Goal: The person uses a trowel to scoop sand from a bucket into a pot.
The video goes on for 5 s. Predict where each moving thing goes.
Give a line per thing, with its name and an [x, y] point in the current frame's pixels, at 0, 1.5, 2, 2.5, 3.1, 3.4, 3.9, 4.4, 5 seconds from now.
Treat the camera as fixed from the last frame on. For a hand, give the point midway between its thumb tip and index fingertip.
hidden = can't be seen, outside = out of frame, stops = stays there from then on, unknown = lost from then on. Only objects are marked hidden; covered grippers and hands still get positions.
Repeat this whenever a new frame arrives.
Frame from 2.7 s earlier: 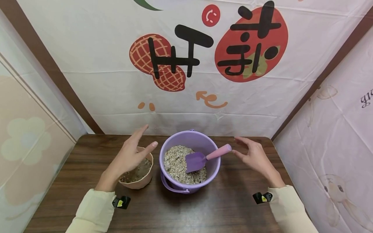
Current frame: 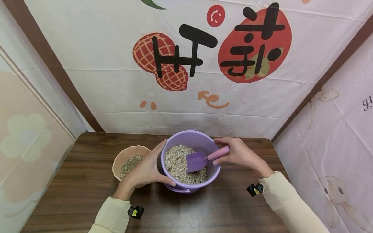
purple trowel with pink handle: [207, 158] [207, 158] [207, 158] [204, 156] [201, 157] [200, 156] [198, 156] [197, 156] [202, 154]
right hand: [206, 151] [205, 155] [203, 155] [203, 155] [200, 156] [199, 155] [197, 155] [197, 155] [205, 154]

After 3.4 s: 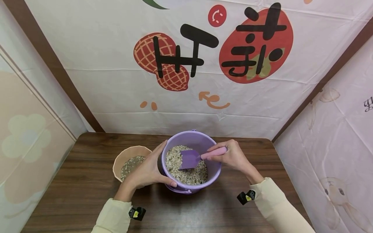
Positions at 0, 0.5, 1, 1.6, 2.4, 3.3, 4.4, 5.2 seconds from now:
purple trowel with pink handle: [200, 157] [199, 157] [198, 156] [203, 154] [209, 151] [210, 152] [207, 153] [189, 151]
right hand: [200, 155] [198, 156] [198, 155] [206, 155] [213, 152] [213, 153] [211, 153] [193, 151]

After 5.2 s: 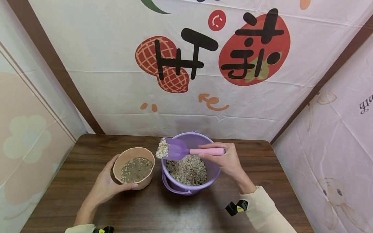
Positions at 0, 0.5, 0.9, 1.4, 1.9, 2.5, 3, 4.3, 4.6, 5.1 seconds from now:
purple trowel with pink handle: [189, 151] [177, 150] [169, 152] [160, 152] [153, 153] [148, 155] [147, 156] [152, 157] [157, 153] [172, 148]
right hand: [193, 151] [179, 150] [171, 151] [161, 150] [152, 150] [146, 151] [141, 154] [149, 154] [157, 150] [173, 147]

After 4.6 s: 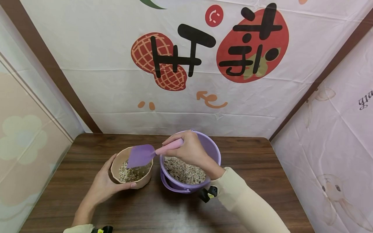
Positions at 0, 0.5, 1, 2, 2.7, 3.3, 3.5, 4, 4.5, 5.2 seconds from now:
purple trowel with pink handle: [155, 152] [170, 147] [188, 146] [215, 150] [216, 152] [216, 154] [215, 154] [212, 157] [209, 156] [202, 153]
right hand: [155, 150] [171, 146] [190, 146] [217, 150] [218, 152] [217, 154] [216, 155] [213, 157] [208, 155] [201, 152]

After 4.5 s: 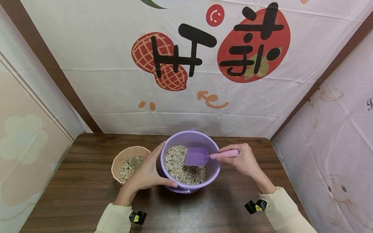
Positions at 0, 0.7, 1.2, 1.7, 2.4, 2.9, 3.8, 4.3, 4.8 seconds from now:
purple trowel with pink handle: [210, 157] [203, 153] [198, 153] [196, 154] [195, 155] [195, 156] [204, 152] [210, 152] [212, 152]
right hand: [208, 156] [202, 153] [198, 151] [195, 152] [195, 154] [195, 154] [206, 152] [213, 152] [215, 153]

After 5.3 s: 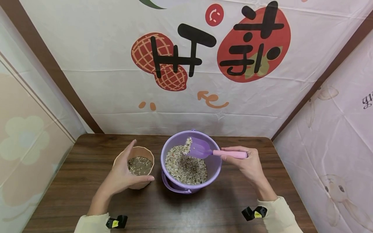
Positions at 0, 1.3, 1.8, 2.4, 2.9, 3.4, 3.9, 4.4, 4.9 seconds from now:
purple trowel with pink handle: [213, 152] [210, 152] [191, 152] [170, 153] [159, 153] [152, 155] [150, 154] stops
left hand: [137, 157] [119, 166] stops
right hand: [216, 153] [213, 152] [195, 152] [172, 154] [160, 152] [152, 152] [145, 151] stops

